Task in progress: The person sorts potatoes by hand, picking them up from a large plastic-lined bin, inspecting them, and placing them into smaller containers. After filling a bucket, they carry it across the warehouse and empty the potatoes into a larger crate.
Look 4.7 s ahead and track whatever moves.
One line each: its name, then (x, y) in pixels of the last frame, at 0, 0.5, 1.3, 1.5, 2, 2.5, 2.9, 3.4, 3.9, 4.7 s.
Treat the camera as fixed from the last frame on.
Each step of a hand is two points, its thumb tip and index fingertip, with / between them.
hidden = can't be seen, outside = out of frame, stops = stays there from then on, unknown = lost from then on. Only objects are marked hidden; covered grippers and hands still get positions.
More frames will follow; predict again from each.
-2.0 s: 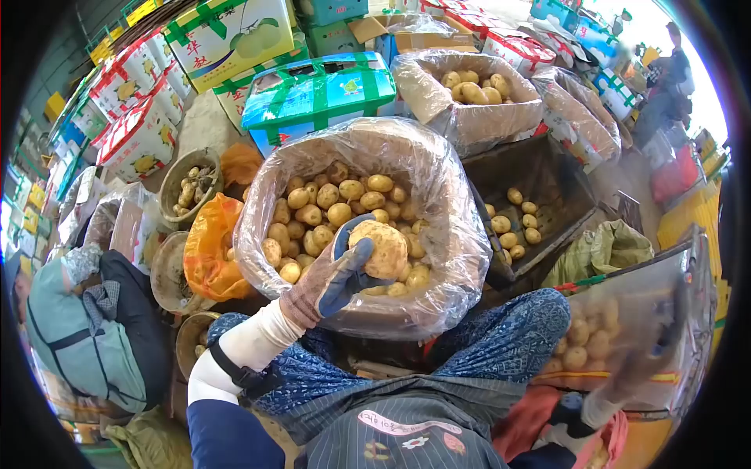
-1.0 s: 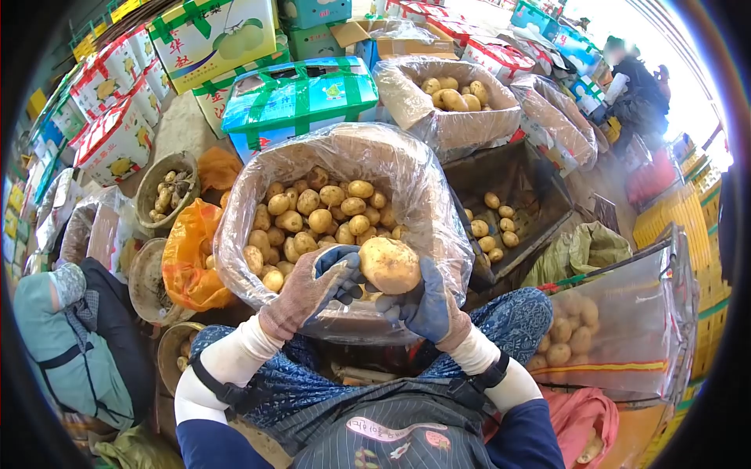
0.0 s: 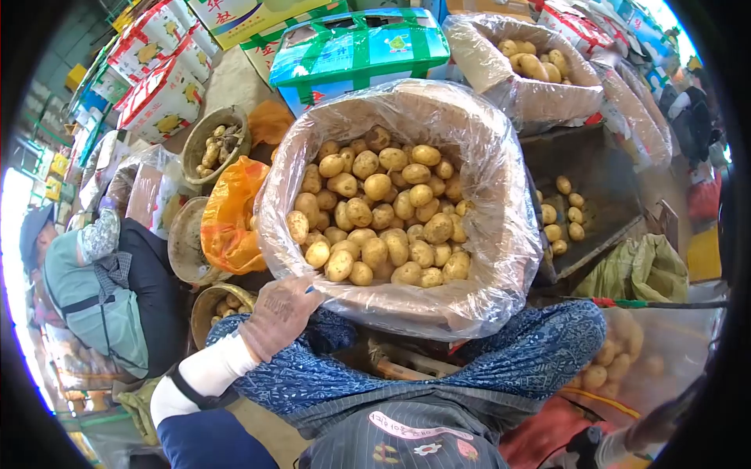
round blemished potato: hidden hidden (373, 258) (378, 270) (380, 279) (391, 291) (338, 279) (262, 259) (196, 331) hidden
oblong yellow potato: hidden hidden hidden (394, 252) (376, 238) (379, 248) (340, 243) (284, 234) (207, 331) hidden
left hand: (313, 307)/(320, 296) (334, 263)/(320, 237) (367, 270)/(382, 243) (384, 307)/(391, 244) (389, 307)/(395, 247) (394, 302)/(406, 267) unknown

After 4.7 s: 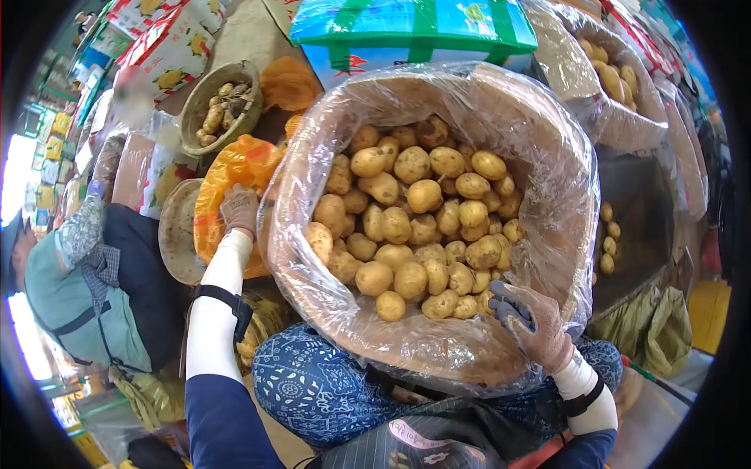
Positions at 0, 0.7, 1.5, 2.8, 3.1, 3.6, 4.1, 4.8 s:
round yellow potato: hidden hidden hidden hidden (472, 257) (494, 326) (508, 352) (552, 335)
left hand: (260, 198)/(253, 193) (377, 275)/(397, 263) (470, 347)/(459, 294) (420, 220)/(445, 183) (464, 293)/(478, 223) (486, 303)/(503, 301) (505, 319)/(509, 330) (483, 326)/(473, 315)
right hand: (504, 315)/(500, 286) (486, 392)/(476, 378) (485, 400)/(479, 393) (507, 411)/(504, 388) (512, 401)/(506, 382) (519, 365)/(524, 338) (517, 380)/(552, 340) (594, 327)/(551, 304)

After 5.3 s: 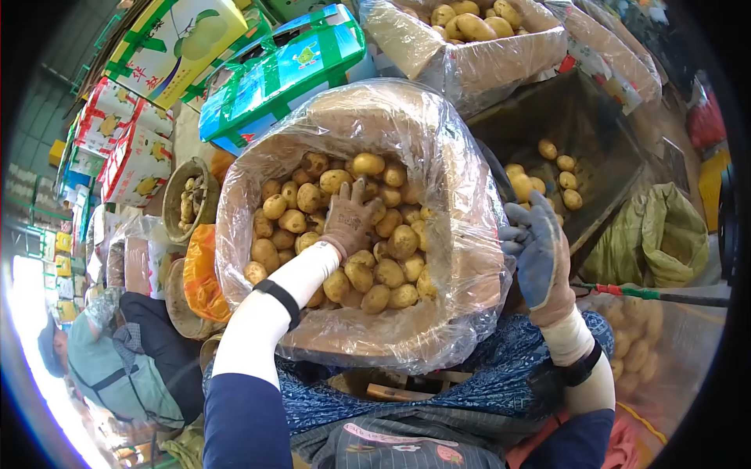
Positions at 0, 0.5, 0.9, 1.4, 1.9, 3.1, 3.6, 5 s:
yellow potato with dark spot: hidden (373, 237) (351, 307) (379, 322) (426, 282) hidden hidden hidden
round tan potato: hidden hidden (382, 329) (379, 324) (376, 319) (326, 309) (188, 350) hidden
left hand: (371, 234)/(379, 195) (378, 267)/(375, 216) (330, 318)/(372, 283) (388, 355)/(381, 291) (379, 365)/(380, 298) (287, 273)/(364, 310) (167, 341)/(194, 342) (361, 352)/(357, 281)
right hand: (544, 207)/(527, 196) (476, 254)/(474, 214) (420, 303)/(413, 267) (390, 338)/(377, 292) (455, 257)/(404, 258) (486, 226)/(478, 206) (435, 334)/(428, 305) (437, 314)/(427, 289)

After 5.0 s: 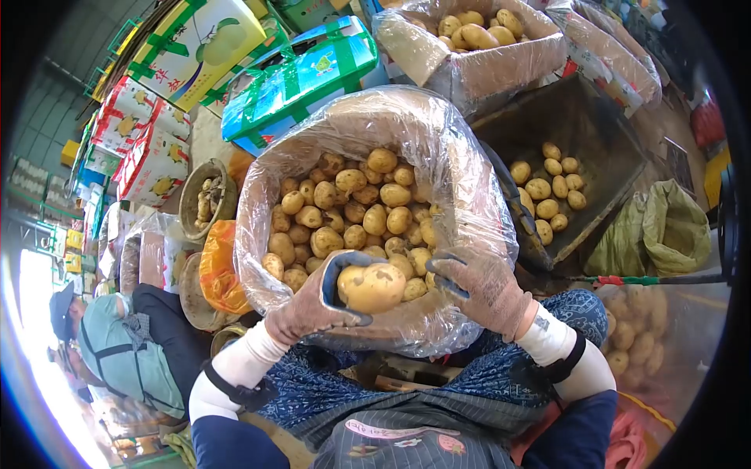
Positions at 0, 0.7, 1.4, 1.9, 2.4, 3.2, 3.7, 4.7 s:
long dirt-marked potato: (374, 287) (391, 311) (404, 292) (397, 300) (544, 180) hidden hidden hidden
oval yellow potato: hidden hidden hidden hidden hidden (384, 231) (382, 263) (390, 271)
left hand: (372, 327)/(369, 261) (378, 316)/(375, 285) (366, 287)/(385, 270) (377, 296)/(393, 277) (379, 190)/(365, 182) (390, 269)/(372, 198) (393, 308)/(372, 228) (353, 240)/(415, 279)
right hand: (443, 293)/(433, 268) (397, 333)/(382, 280) (430, 261)/(400, 285) (417, 287)/(404, 287) (552, 193)/(534, 193) (549, 166)/(543, 146) (471, 223)/(463, 190) (422, 298)/(411, 239)

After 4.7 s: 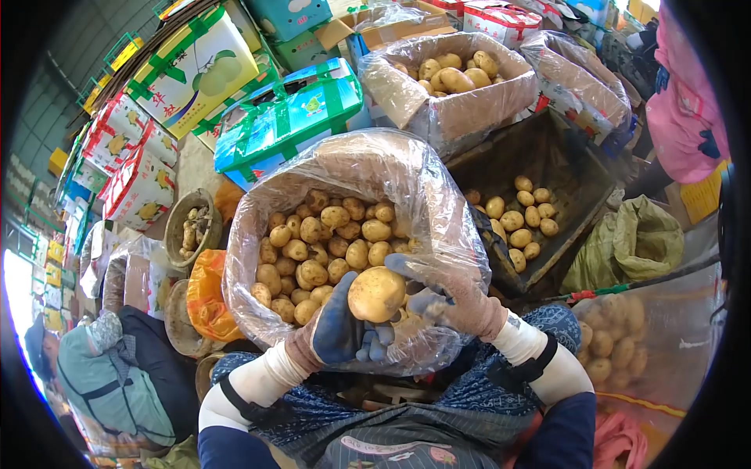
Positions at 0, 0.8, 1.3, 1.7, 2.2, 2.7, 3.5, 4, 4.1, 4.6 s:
oval yellow potato: (377, 294) (411, 294) hidden hidden hidden hidden hidden hidden hidden hidden
oblong yellow potato: hidden hidden hidden (353, 235) (356, 304) (270, 305) hidden hidden hidden hidden
left hand: (343, 268)/(399, 301) (373, 288)/(405, 329) (338, 230)/(339, 206) (356, 253)/(350, 217) (348, 323)/(359, 284) (225, 297)/(284, 304) (245, 409)/(236, 402) (268, 250)/(260, 225) (285, 247)/(282, 218) (276, 256)/(278, 232)
right hand: (406, 314)/(395, 264) (421, 311)/(414, 269) (490, 233)/(479, 225) (454, 251)/(446, 237) (412, 293)/(405, 277) (397, 286)/(387, 270) (426, 281)/(419, 256) (412, 302)/(401, 268) (409, 308)/(398, 271) (404, 314)/(394, 280)

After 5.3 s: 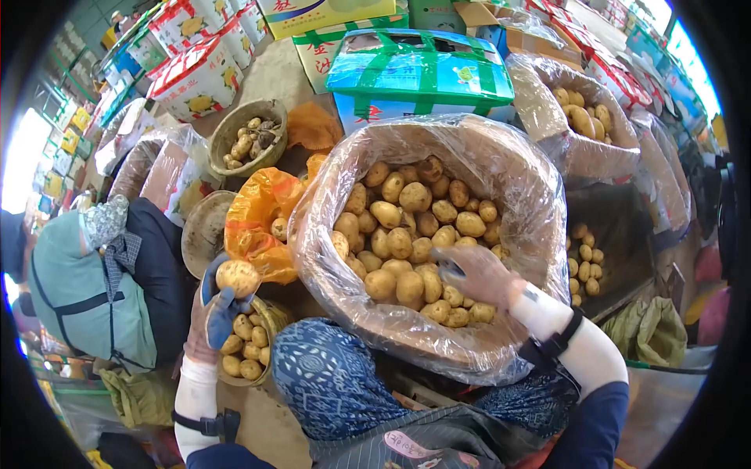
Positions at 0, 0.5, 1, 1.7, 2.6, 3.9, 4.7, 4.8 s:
yellow potato: hidden (357, 192) (322, 232) hidden hidden hidden hidden hidden
tan potato: hidden hidden hidden (336, 244) (229, 301) hidden hidden hidden
large round potato: hidden hidden hidden hidden (350, 229) (350, 229) (473, 291) (496, 298)
left hand: (227, 291)/(228, 258) (219, 343)/(202, 317) (332, 263)/(308, 208) (252, 294)/(235, 267) (242, 317)/(220, 284) (278, 291)/(257, 251) (310, 293)/(301, 238) (399, 320)/(400, 253)
right hand: (439, 270)/(436, 251) (346, 200)/(370, 191) (332, 229)/(325, 226) (324, 256)/(347, 249) (357, 250)/(353, 232) (366, 266)/(353, 244) (510, 280)/(464, 289) (538, 285)/(484, 298)

